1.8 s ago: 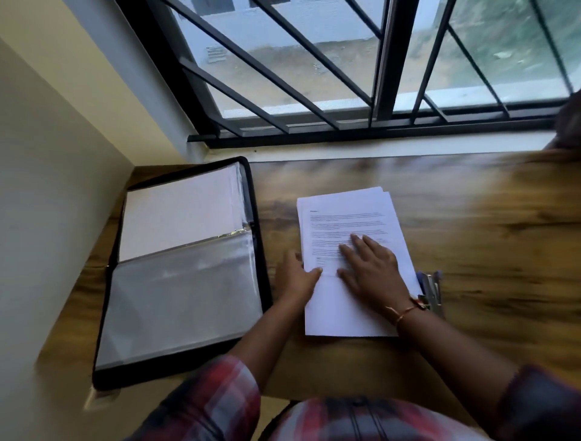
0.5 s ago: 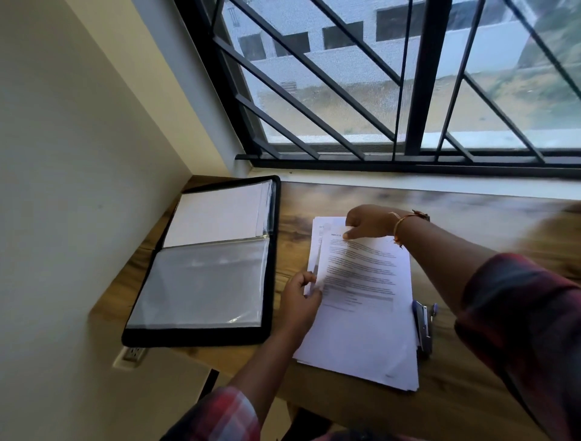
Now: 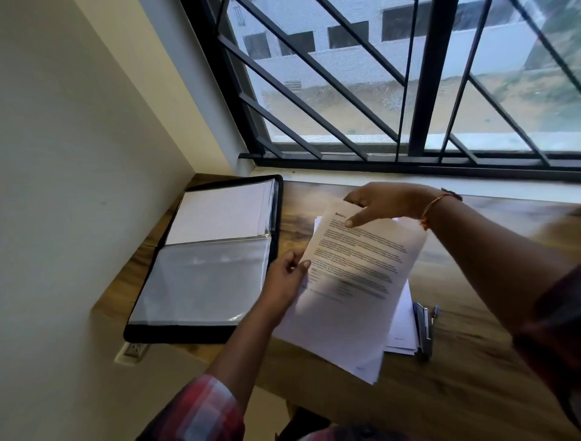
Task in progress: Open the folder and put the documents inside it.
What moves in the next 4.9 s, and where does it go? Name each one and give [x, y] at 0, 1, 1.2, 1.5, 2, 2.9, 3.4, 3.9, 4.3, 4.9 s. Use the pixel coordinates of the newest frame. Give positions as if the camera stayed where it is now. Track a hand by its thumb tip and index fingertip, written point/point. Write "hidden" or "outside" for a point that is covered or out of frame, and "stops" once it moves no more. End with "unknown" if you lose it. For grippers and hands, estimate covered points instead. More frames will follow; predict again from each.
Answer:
white printed document: [350, 286] [336, 243] [331, 252] [330, 264] [328, 267] [320, 252] [316, 256] [315, 253] [294, 267] [261, 273]
left hand: [307, 262]/[312, 258] [253, 291]/[257, 297] [246, 286]/[249, 290] [242, 279]/[245, 281] [238, 277]/[240, 276] [243, 298]/[245, 291] [242, 300]/[243, 294] [243, 299]/[243, 296] [247, 297]/[248, 295] [249, 295]/[250, 294]
right hand: [347, 225]/[346, 217] [374, 229]/[372, 222] [371, 238]/[369, 235] [364, 247]/[362, 244] [362, 253]/[362, 252] [356, 239]/[353, 232] [354, 247]/[351, 243] [353, 250]/[347, 244] [330, 251]/[323, 248] [315, 274]/[304, 267]

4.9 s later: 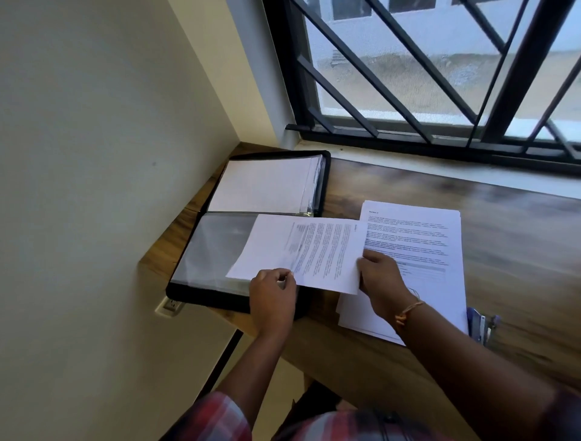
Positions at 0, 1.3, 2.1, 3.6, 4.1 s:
white printed document: [301, 252] [234, 207] [261, 185] stops
white printed document: [411, 266] [411, 266] [411, 266] [396, 248] [376, 222]
clear plastic folder sleeve: [240, 252] [234, 206] [264, 185] stops
left hand: [289, 273]/[290, 272] [280, 189]/[281, 183] [299, 224]/[289, 205] [367, 218]/[370, 201] [324, 179]/[326, 165]
right hand: [359, 261]/[348, 252] [295, 203]/[293, 204] [353, 223]/[361, 213] [415, 206]/[436, 177] [423, 191]/[415, 198]

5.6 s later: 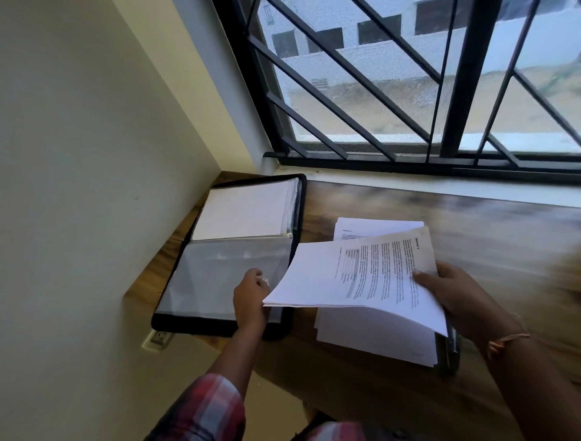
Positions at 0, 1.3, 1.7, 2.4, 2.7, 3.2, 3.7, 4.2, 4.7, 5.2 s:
white printed document: [359, 275] [350, 274] [345, 270] [344, 261] [343, 250] [342, 253] [342, 253] [341, 261] [317, 273] [280, 269]
left hand: [258, 282]/[261, 277] [258, 281]/[259, 277] [258, 273]/[257, 274] [266, 287]/[261, 272] [265, 287]/[261, 284] [259, 288]/[258, 280] [263, 294]/[259, 280] [275, 314]/[261, 289] [255, 315]/[260, 302] [256, 309]/[257, 294]
right hand: [417, 275]/[409, 272] [402, 273]/[392, 269] [395, 267]/[388, 266] [391, 252]/[385, 249] [388, 242]/[381, 236] [390, 238]/[380, 233] [389, 240]/[378, 234] [388, 247]/[379, 242] [364, 261]/[355, 258] [332, 258]/[325, 255]

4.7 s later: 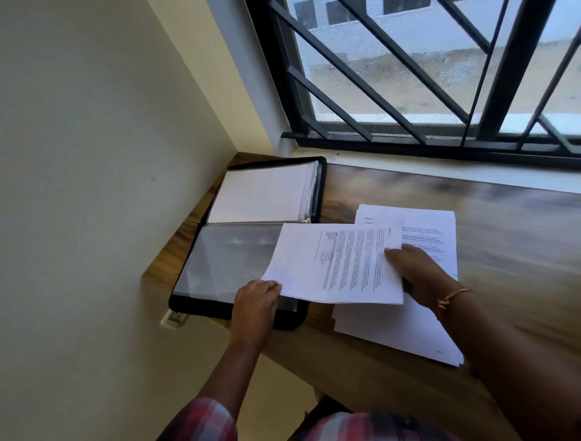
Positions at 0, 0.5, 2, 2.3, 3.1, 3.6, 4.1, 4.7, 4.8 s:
white printed document: [336, 262] [298, 257] [218, 198] [231, 184] [259, 194] stops
white printed document: [399, 311] [399, 311] [399, 311] [399, 311] [399, 311] [397, 271] [409, 281] [393, 238] [383, 223]
clear plastic folder sleeve: [239, 262] [237, 262] [218, 198] [231, 184] [263, 195] stops
left hand: [271, 301]/[277, 288] [273, 296]/[273, 281] [266, 167]/[278, 161] [283, 154]/[288, 146] [324, 239]/[323, 230] [360, 263]/[353, 258] [367, 259]/[367, 258] [300, 227]/[293, 216] [271, 234]/[266, 228]
right hand: [388, 252]/[377, 248] [353, 248]/[345, 244] [300, 251]/[302, 230] [295, 270]/[300, 245] [366, 271]/[386, 255] [388, 290]/[404, 266] [406, 255]/[419, 216] [420, 184]/[410, 184] [424, 182]/[410, 181]

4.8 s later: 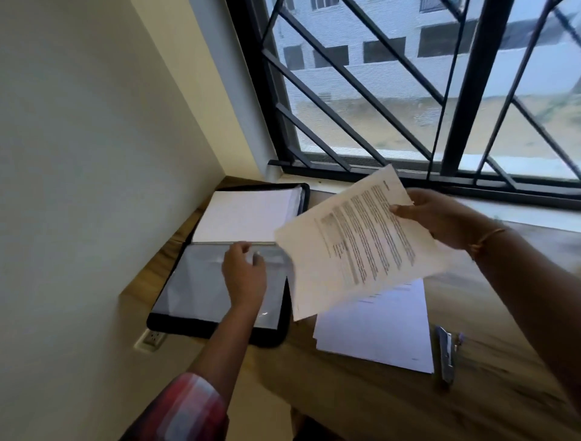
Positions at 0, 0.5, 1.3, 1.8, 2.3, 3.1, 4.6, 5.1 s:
white printed document: [359, 244] [364, 271] [353, 283] [346, 278] [336, 284] [344, 283] [335, 269] [336, 266]
left hand: [256, 252]/[251, 246] [278, 296]/[276, 302] [264, 283]/[263, 291] [262, 281]/[261, 288] [263, 284]/[263, 286] [260, 280]/[264, 288] [270, 314]/[272, 306] [272, 315]/[272, 304]
right hand: [393, 208]/[382, 206] [414, 260]/[406, 256] [399, 269]/[397, 267] [392, 261]/[389, 261] [379, 259]/[380, 258] [382, 254]/[379, 252] [381, 249]/[376, 244] [384, 261]/[380, 257]

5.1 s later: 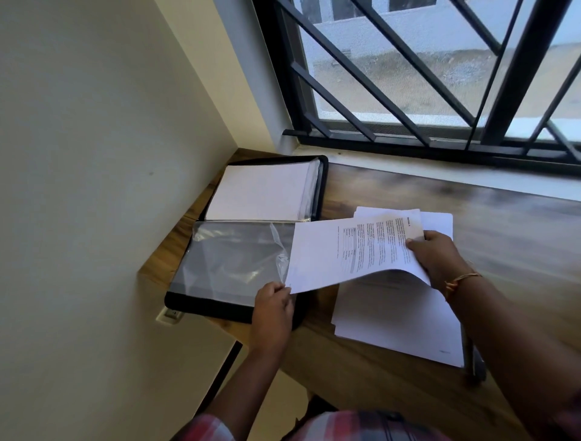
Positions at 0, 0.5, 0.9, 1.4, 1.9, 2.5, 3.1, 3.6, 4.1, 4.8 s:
white printed document: [356, 247] [353, 250] [352, 249] [352, 250] [353, 247] [349, 239] [349, 235] [349, 241] [344, 265] [329, 255]
left hand: [288, 299]/[288, 287] [283, 293]/[275, 284] [274, 289]/[274, 282] [279, 281]/[276, 279] [276, 277]/[272, 278] [262, 271]/[259, 264] [278, 261]/[274, 266] [270, 277]/[271, 268] [277, 297]/[277, 289] [267, 305]/[274, 282]
right hand: [410, 244]/[406, 238] [409, 251]/[402, 244] [411, 254]/[404, 247] [405, 250]/[400, 245] [393, 270]/[389, 254] [392, 255]/[388, 246] [391, 251]/[387, 248] [400, 258]/[392, 248] [389, 267]/[384, 257] [369, 265]/[364, 253]

